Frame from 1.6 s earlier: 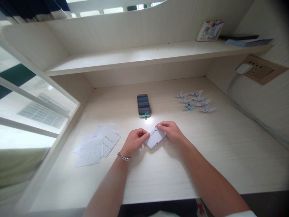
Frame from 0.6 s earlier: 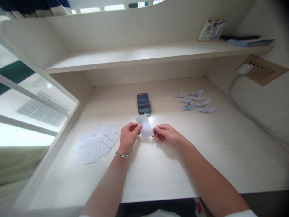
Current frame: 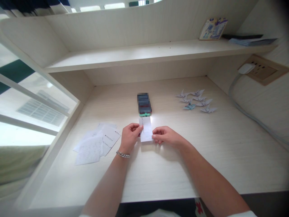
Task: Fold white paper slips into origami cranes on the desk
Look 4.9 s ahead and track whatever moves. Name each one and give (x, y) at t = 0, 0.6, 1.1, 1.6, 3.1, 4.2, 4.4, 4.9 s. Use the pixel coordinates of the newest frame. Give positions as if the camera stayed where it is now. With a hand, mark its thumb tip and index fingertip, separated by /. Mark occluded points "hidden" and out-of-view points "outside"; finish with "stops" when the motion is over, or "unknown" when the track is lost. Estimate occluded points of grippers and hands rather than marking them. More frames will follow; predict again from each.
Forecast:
folded white paper slip: (146, 130) (150, 137) (148, 140) (150, 137) (150, 140) stops
left hand: (144, 127)/(143, 127) (149, 132)/(149, 133) (149, 132)/(150, 131) (151, 133)/(153, 131) (150, 135)/(152, 131) (150, 134)/(152, 131) (153, 136)/(152, 133) (153, 136)/(151, 131)
right hand: (152, 137)/(152, 138) (155, 130)/(156, 131) (156, 133)/(155, 133) (157, 135)/(153, 133) (155, 137)/(152, 134) stops

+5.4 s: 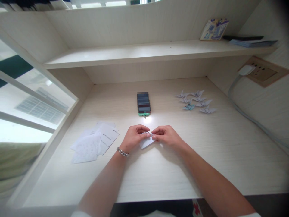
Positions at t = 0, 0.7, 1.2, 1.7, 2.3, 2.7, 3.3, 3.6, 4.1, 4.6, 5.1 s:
left hand: (151, 136)/(150, 131) (143, 125)/(147, 129) (149, 133)/(149, 133) (149, 134)/(148, 131) (150, 133)/(150, 135) (150, 134)/(148, 135) (151, 136)/(150, 137) stops
right hand: (153, 138)/(151, 136) (152, 138)/(151, 135) (153, 137)/(151, 134) (154, 133)/(153, 130) (153, 134)/(154, 129) (156, 129)/(154, 127) (153, 135)/(152, 134) (154, 133)/(151, 132) (152, 135)/(152, 138) (154, 133)/(154, 137) (152, 136)/(152, 138)

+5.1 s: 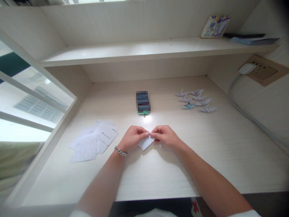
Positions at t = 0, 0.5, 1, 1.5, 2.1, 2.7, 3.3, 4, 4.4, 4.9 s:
folded white paper slip: (146, 142) (146, 139) (150, 141) (146, 137) (145, 135) (151, 142) (147, 136) (146, 135) (150, 142) (149, 138)
left hand: (149, 134)/(150, 136) (145, 127)/(146, 132) (149, 134)/(150, 136) (145, 130)/(144, 132) (143, 128)/(143, 131) (144, 136)/(147, 139) (147, 129)/(148, 132) (143, 128)/(143, 130) (146, 135)/(147, 138) (149, 131)/(149, 134)
right hand: (151, 135)/(151, 137) (152, 133)/(153, 136) (153, 135)/(151, 138) (160, 136)/(157, 138) (155, 131)/(153, 133) (158, 131)/(158, 132) (155, 132)/(154, 133) (155, 130)/(153, 130) (155, 132)/(155, 134) (157, 131)/(155, 133)

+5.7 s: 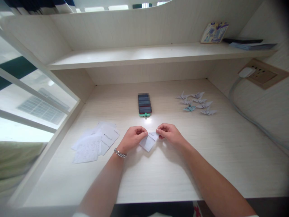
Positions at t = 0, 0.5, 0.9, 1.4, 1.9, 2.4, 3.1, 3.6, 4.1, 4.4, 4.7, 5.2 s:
folded white paper slip: (149, 141) (154, 133) (149, 126) (153, 135) (151, 140) (151, 140) (150, 142) (151, 142) (151, 141) (151, 141) (150, 140) (149, 140)
left hand: (147, 133)/(148, 136) (151, 135)/(152, 133) (148, 131)/(148, 133) (149, 133)/(151, 134) (147, 134)/(150, 134) (150, 135)/(151, 131) (151, 134)/(151, 132) (151, 134)/(152, 131) (151, 136)/(152, 131) (151, 134)/(151, 131) (150, 133)/(150, 130) (147, 130)/(149, 127)
right hand: (157, 131)/(158, 133) (156, 132)/(156, 133) (155, 131)/(153, 135) (157, 131)/(155, 130) (157, 138)/(151, 134) (153, 137)/(151, 135) stops

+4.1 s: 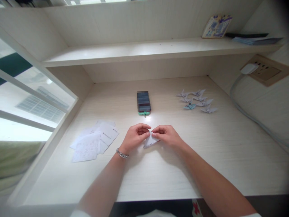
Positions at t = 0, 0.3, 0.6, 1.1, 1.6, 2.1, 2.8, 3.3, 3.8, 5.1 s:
folded white paper slip: (151, 140) (150, 140) (149, 139) (148, 138) (149, 140) (149, 139) (150, 132) (149, 133) stops
left hand: (151, 134)/(152, 129) (150, 132)/(151, 129) (150, 132)/(150, 128) (146, 128)/(148, 125) (149, 130)/(147, 126) (150, 130)/(149, 126) (152, 133)/(150, 128) (151, 134)/(150, 127) (151, 135)/(150, 127) (152, 133)/(151, 131)
right hand: (153, 135)/(151, 134) (152, 136)/(150, 134) (152, 136)/(149, 134) (152, 136)/(149, 134) (152, 136)/(149, 134) (152, 134)/(151, 133) (155, 128)/(153, 131) (154, 133)/(152, 135) stops

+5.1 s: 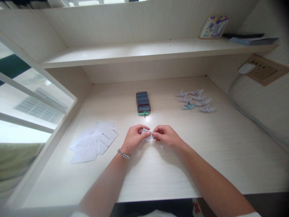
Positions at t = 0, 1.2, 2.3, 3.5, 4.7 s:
folded white paper slip: (148, 134) (147, 137) (152, 139) (153, 138) (142, 127)
left hand: (151, 133)/(150, 131) (148, 128)/(150, 133) (152, 132)/(152, 134) (151, 131)/(151, 133) (139, 122)/(138, 123)
right hand: (152, 134)/(154, 136) (153, 134)/(154, 137) (153, 134)/(153, 136) (154, 134)/(154, 136) (158, 131)/(157, 133)

